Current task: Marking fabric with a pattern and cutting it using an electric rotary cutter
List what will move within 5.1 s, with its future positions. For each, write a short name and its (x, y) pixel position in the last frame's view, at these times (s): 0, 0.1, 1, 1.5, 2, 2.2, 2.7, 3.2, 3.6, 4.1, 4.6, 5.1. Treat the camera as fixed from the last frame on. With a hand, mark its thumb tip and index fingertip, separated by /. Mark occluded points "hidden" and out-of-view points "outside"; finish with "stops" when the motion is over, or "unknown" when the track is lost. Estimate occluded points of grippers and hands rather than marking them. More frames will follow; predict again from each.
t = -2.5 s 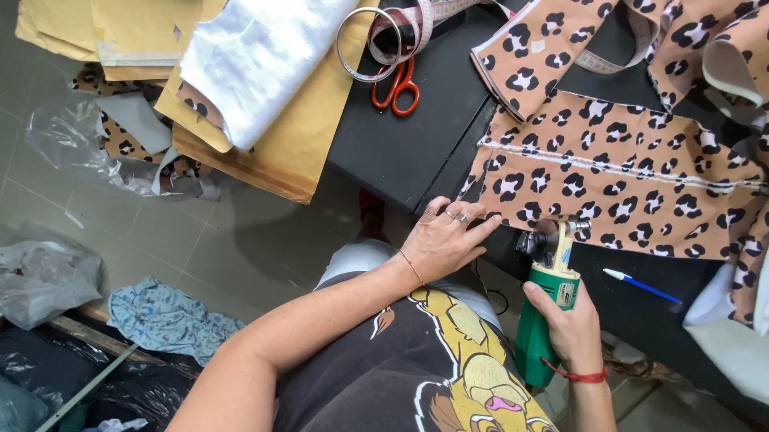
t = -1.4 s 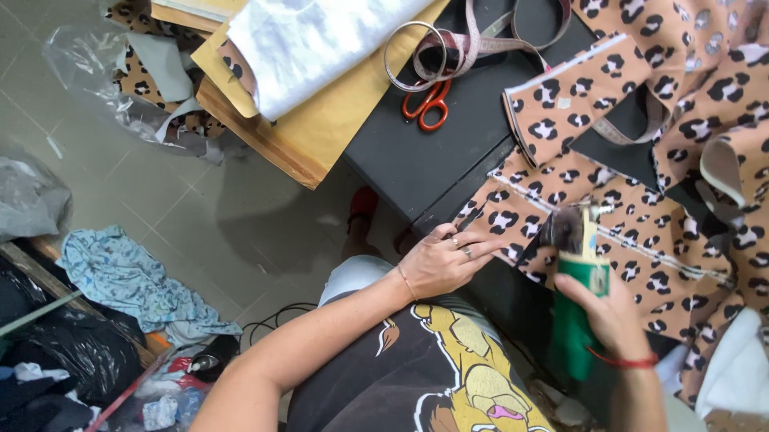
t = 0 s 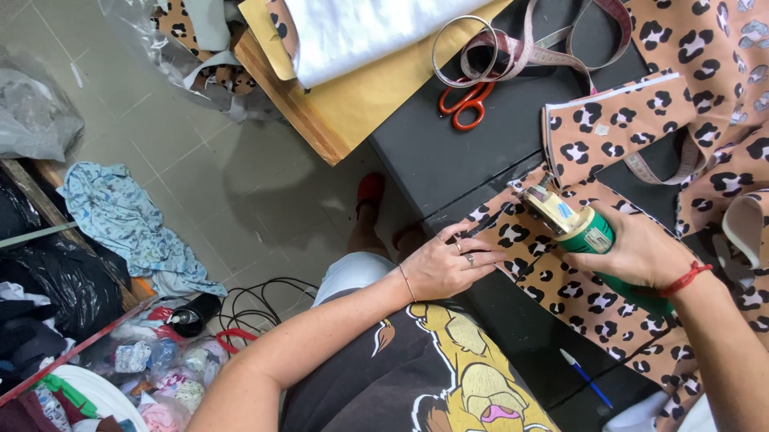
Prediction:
green electric rotary cutter: (589, 238) (585, 235) (537, 376) (530, 359) (530, 356) (528, 355) (524, 349) (514, 325) (509, 308) (535, 328) (518, 356) (536, 390)
seamed leopard-print fabric panel: (589, 276) (589, 276) (589, 276) (589, 276) (589, 276) (589, 276) (589, 276) (589, 276) (589, 276) (589, 276) (589, 276) (627, 283)
left hand: (486, 268)/(503, 263) (487, 268)/(502, 263) (449, 223)/(448, 235) (444, 281)/(463, 287) (441, 278)/(461, 287) (441, 278)/(462, 287) (436, 277)/(461, 288) (437, 278)/(457, 289) (434, 276)/(455, 288) (427, 276)/(454, 285) (512, 247)/(491, 232) (536, 247)/(524, 241)
right hand: (567, 261)/(575, 225) (563, 257)/(569, 219) (517, 384)/(539, 355) (507, 362)/(529, 339) (507, 357)/(528, 335) (505, 358)/(525, 335) (500, 351)/(521, 326) (492, 327)/(515, 302) (485, 310)/(512, 280) (511, 339)/(538, 302) (494, 368)/(517, 332) (510, 393)/(539, 365)

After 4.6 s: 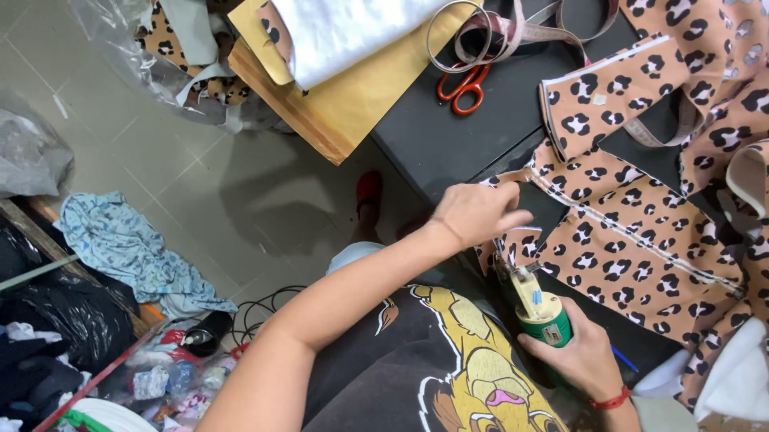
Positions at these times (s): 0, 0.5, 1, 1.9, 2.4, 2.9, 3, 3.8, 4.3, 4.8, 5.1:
green electric rotary cutter: (544, 326) (557, 357) (542, 344) (544, 313) (551, 294) (554, 276) (555, 272) (605, 345) (595, 289) (533, 307) (531, 311)
seamed leopard-print fabric panel: (627, 240) (643, 239) (630, 237) stops
left hand: (527, 220)/(504, 208) (554, 214)/(541, 209) (520, 226)/(514, 231) (510, 230)/(517, 243) (521, 237)/(516, 241) (519, 230)/(516, 236) (519, 231)/(516, 236) (504, 228)/(522, 242) (465, 174)/(479, 175) (543, 250)/(560, 234) (560, 224)/(551, 222)
right hand: (523, 340)/(540, 303) (541, 363)/(565, 333) (532, 344)/(547, 327) (533, 304)/(551, 294) (537, 284)/(554, 281) (531, 263)/(560, 267) (533, 261)/(562, 264) (598, 343)/(623, 322) (581, 290)/(633, 291) (536, 326)/(574, 295) (537, 333)/(569, 298)

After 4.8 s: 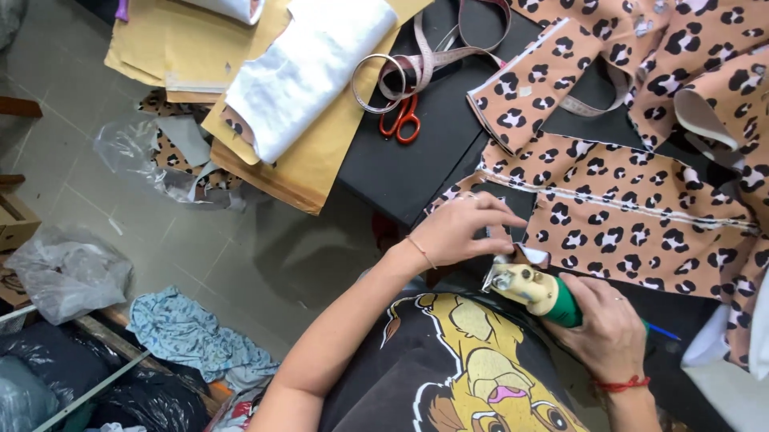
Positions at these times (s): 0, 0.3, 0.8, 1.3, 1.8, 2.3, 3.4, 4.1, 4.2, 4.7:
green electric rotary cutter: (550, 299) (550, 303) (631, 255) (634, 248) hidden hidden (644, 263) stops
small leopard-print fabric strip: hidden hidden hidden hidden hidden hidden (402, 303) (468, 230) (467, 230) (453, 227)
left hand: (507, 243)/(520, 224) (519, 214)/(512, 215) (467, 199)/(472, 192) (344, 259)/(346, 249) (364, 319)/(366, 313) (332, 278)/(339, 273) (366, 295)/(370, 294) (372, 258)/(380, 250) (365, 245)/(374, 238) (421, 250)/(423, 224)
right hand: (542, 317)/(566, 277) (547, 323)/(564, 281) (592, 260)/(648, 249) (561, 285)/(575, 271) (385, 283)/(389, 282) (425, 239)/(428, 241) (408, 306)/(415, 304) (471, 241)/(473, 217) (469, 239)/(476, 217) (453, 241)/(462, 228)

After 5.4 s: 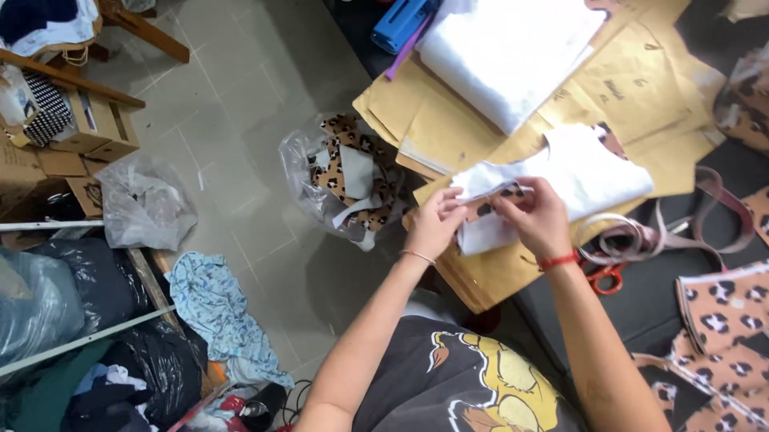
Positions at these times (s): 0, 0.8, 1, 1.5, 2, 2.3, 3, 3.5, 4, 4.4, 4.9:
red-handled scissors: (615, 266) (615, 266) (615, 266) (615, 266) (613, 299) (620, 317) (583, 384) (592, 336) (565, 323) (583, 299) (535, 281)
small leopard-print fabric strip: (493, 202) (564, 234) (612, 291) (588, 305) (516, 229) (534, 218) (516, 217) (519, 224) (533, 224) (487, 175) (488, 179)
left hand: (464, 212)/(462, 192) (566, 241)/(558, 235) (598, 290)/(598, 284) (579, 306)/(580, 300) (508, 232)/(504, 225) (523, 217)/(523, 213) (510, 219)/(505, 217) (516, 225)/(515, 220) (525, 224)/(522, 221) (481, 173)/(481, 174) (481, 175)/(476, 187)
right hand: (493, 205)/(513, 183) (581, 261)/(600, 243) (680, 381)/(691, 369) (610, 284)/(624, 274) (591, 323)/(618, 318) (598, 349)/(612, 334) (592, 408)/(585, 407) (597, 373)/(584, 334) (557, 364)/(558, 321) (551, 318)/(562, 316) (525, 311)/(520, 299)

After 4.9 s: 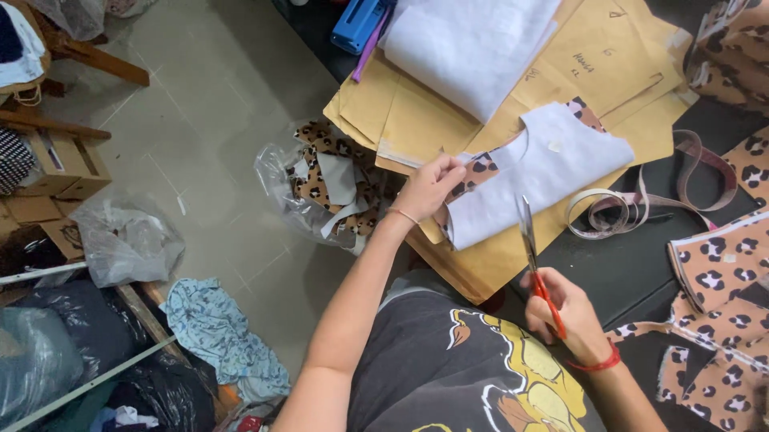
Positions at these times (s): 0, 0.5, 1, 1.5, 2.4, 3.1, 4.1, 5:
red-handled scissors: (535, 271) (512, 247) (503, 249) (559, 254) (638, 292) (652, 283) stops
small leopard-print fabric strip: (473, 174) (490, 207) (465, 214) (447, 219) (307, 185) (388, 168) (536, 185) hidden
folded white-backed garment piece: (537, 170) (537, 170) (537, 170) (537, 170) (537, 170) (536, 168) (553, 196) (531, 159)
left hand: (465, 172)/(462, 184) (492, 206)/(491, 201) (478, 211)/(476, 206) (462, 233)/(480, 230) (324, 187)/(309, 177) (395, 162)/(386, 146) (537, 197)/(539, 183) (560, 210)/(579, 210)
right hand: (529, 302)/(522, 290) (497, 279)/(495, 250) (490, 277)/(490, 255) (530, 279)/(533, 265) (628, 298)/(644, 288) (480, 183)/(477, 143) (559, 268)/(553, 261) (546, 185)/(586, 160)

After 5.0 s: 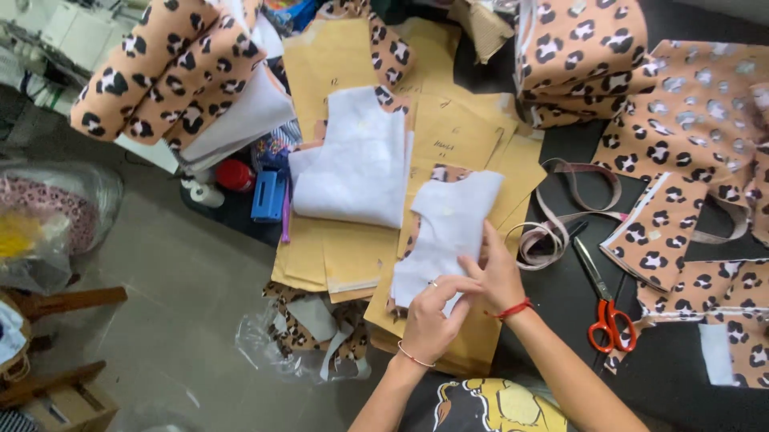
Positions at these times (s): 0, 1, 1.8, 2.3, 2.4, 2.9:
folded leopard-print sleeve piece: (655, 228) (629, 229) (717, 191) (719, 119) stops
folded bundle of leopard-print garment pieces: (583, 48) (583, 48) (583, 48) (606, 11) (702, 67) (732, 248)
left hand: (468, 294)/(480, 289) (689, 288)/(697, 277) outside/(755, 194) (605, 57)/(628, 18) (656, 111)/(699, 76) (761, 272)/outside
right hand: (462, 259)/(482, 222) outside outside (751, 165)/(719, 165) outside/(717, 169) outside/(760, 269)

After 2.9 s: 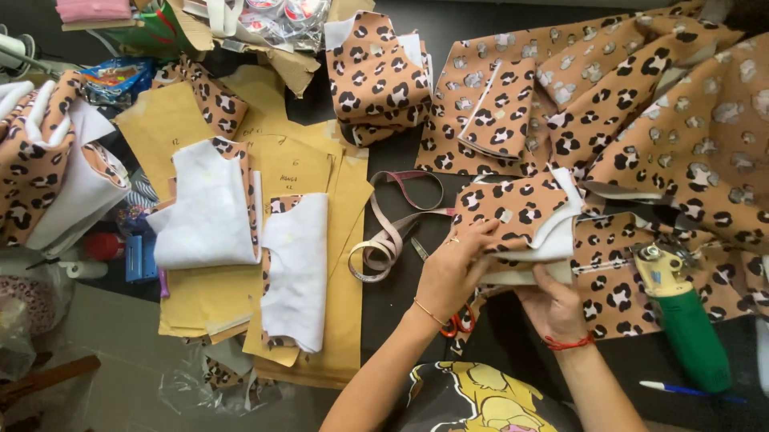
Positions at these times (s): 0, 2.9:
folded bundle of leopard-print garment pieces: (517, 228) (536, 263)
left hand: (495, 255)/(497, 239) (403, 231)/(402, 229)

